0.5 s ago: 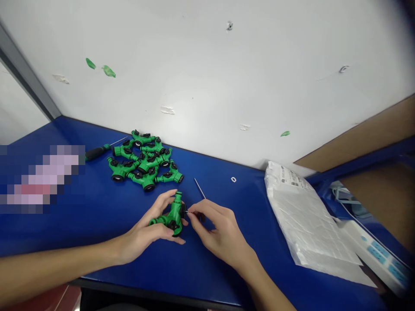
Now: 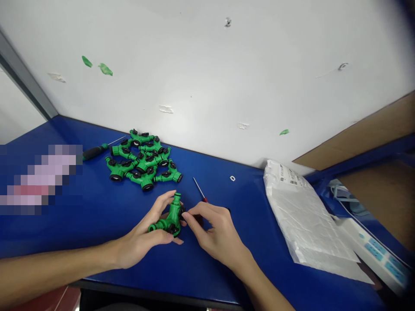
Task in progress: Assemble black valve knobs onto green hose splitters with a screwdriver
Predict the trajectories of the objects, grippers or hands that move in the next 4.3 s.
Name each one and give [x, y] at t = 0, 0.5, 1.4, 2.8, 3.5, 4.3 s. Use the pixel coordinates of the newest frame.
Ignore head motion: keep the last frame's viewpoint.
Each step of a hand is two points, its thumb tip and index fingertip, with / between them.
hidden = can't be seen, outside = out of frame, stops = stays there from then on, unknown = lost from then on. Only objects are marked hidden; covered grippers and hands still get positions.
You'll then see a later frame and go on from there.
green Y hose splitter: [172, 219] [172, 218] [168, 209] [164, 202] stops
red-handled screwdriver: [204, 197] [204, 197] [203, 201] [209, 200] [209, 201] [210, 203]
small metal screw: [185, 212] [185, 213] [181, 202] [175, 196] stops
left hand: [172, 233]/[178, 191] [172, 229]/[177, 192] [169, 216]/[174, 184] [168, 211]/[168, 176] [167, 210]/[167, 175] [169, 214]/[171, 177]
right hand: [187, 214]/[185, 224] [191, 214]/[186, 219] [209, 205]/[212, 208] [215, 204]/[214, 198] [215, 205]/[213, 196] [214, 208]/[214, 205]

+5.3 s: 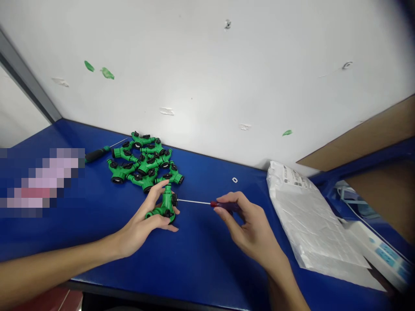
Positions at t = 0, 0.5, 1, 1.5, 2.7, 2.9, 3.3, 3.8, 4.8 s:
green Y hose splitter: [166, 206] [166, 209] [165, 205] [167, 210] [165, 205] [165, 204] [165, 206] [169, 213] [156, 217]
red-handled screwdriver: [210, 204] [211, 204] [208, 205] [211, 205] [208, 209] [208, 207] [208, 210] [203, 187] [203, 187]
left hand: [170, 215]/[171, 180] [170, 218]/[172, 182] [169, 213]/[170, 180] [170, 218]/[172, 183] [168, 215]/[172, 179] [168, 213]/[170, 177] [167, 216]/[173, 180] [171, 202]/[175, 185] [167, 194]/[177, 196]
right hand: [216, 207]/[217, 205] [219, 204]/[218, 199] [215, 208]/[213, 202] [216, 208]/[216, 205] [211, 212]/[211, 216] [212, 213]/[211, 206] [213, 208]/[212, 219] [220, 198]/[219, 196] [261, 196]/[256, 197]

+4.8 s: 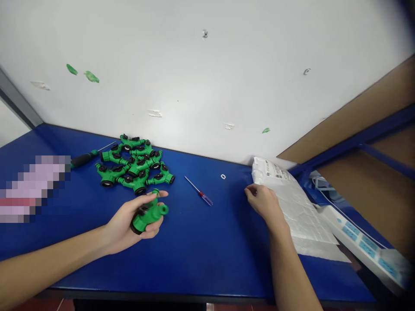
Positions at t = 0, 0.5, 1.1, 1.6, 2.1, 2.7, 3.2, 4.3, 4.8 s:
green Y hose splitter: [148, 215] [142, 218] [173, 207] [172, 203] [170, 214] [171, 210] [170, 208] [172, 223] [172, 225]
white washer: [223, 176] [223, 176] [223, 176] [223, 176] [219, 180] [214, 184] [180, 208] hidden [184, 230]
left hand: [159, 193]/[168, 194] [159, 199]/[164, 227] [173, 206]/[171, 202] [166, 194]/[165, 203] [168, 208]/[161, 214] [169, 206]/[162, 213] [169, 200]/[171, 210] [176, 215]/[168, 224] [177, 216]/[167, 226]
right hand: [247, 189]/[243, 191] [177, 221]/[172, 195] [189, 192]/[189, 201] [192, 193]/[189, 191] [207, 179]/[205, 175] [213, 187]/[216, 187] [186, 215]/[178, 216] [184, 230]/[174, 219] [187, 230]/[173, 222]

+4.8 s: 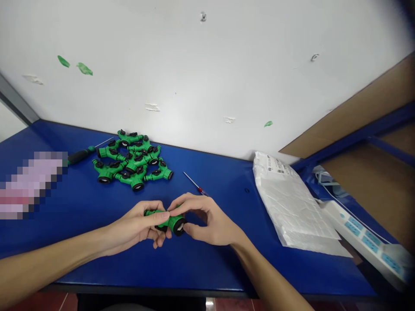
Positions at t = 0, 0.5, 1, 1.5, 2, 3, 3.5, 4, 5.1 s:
green Y hose splitter: [169, 221] [170, 220] [172, 221] [171, 213] [168, 212] [170, 210] [126, 203] [125, 193] [129, 190]
left hand: [174, 212]/[164, 223] [173, 208]/[170, 224] [174, 213]/[166, 224] [172, 210]/[163, 219] [172, 209]/[165, 218] [170, 201]/[167, 199] [123, 203]/[123, 189] [133, 198]/[121, 198] [141, 190]/[143, 174]
right hand: [184, 226]/[169, 218] [182, 223]/[169, 218] [183, 225]/[169, 216] [179, 219]/[170, 211] [177, 218]/[171, 208] [172, 216]/[164, 215] [188, 197]/[181, 193] [186, 193]/[181, 193] [222, 187]/[231, 174]

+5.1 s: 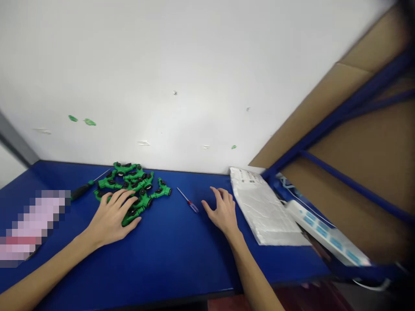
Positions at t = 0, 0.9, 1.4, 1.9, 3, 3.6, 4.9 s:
white padded mailer: [263, 209] [303, 204] [258, 210] [256, 206] [259, 199] [261, 207] [261, 207]
green Y hose splitter: [162, 190] [162, 190] [162, 190] [162, 190] [162, 190] [162, 190] [167, 200]
black threaded adapter ring: [170, 192] [170, 192] [170, 192] [170, 192] [170, 192] [170, 192] [177, 202]
right hand: [207, 202]/[213, 190] [328, 213]/[329, 218] [275, 225]/[271, 225] [272, 236]/[273, 230] [268, 185]/[270, 182] [235, 205]/[233, 210] [170, 206]/[169, 196]

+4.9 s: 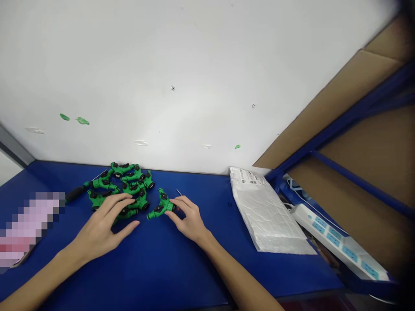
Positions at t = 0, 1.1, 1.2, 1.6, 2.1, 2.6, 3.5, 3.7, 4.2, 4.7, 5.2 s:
green Y hose splitter: [164, 205] [156, 207] [153, 208] [150, 218] [147, 221] [143, 227] [142, 220] [143, 219] [143, 221] [140, 218] [152, 239]
black threaded adapter ring: [174, 207] [166, 208] [164, 209] hidden hidden hidden [155, 220] [156, 220] [157, 220] [162, 213] [164, 213]
left hand: [136, 218]/[137, 200] [152, 216]/[148, 200] [152, 218]/[148, 198] [153, 223]/[155, 207] [155, 224]/[154, 207] [159, 233]/[151, 233] [155, 221]/[151, 220] [155, 219]/[150, 219] [157, 222]/[154, 222] [154, 213]/[151, 218] [160, 257]/[162, 216]
right hand: [166, 212]/[166, 201] [168, 209]/[165, 212] [162, 206]/[163, 219] [163, 201]/[165, 226] [160, 213]/[166, 227] [158, 217]/[167, 235] [156, 222]/[156, 217] [156, 224]/[157, 211] [157, 223]/[154, 218] [161, 221]/[162, 214] [164, 218]/[161, 206]

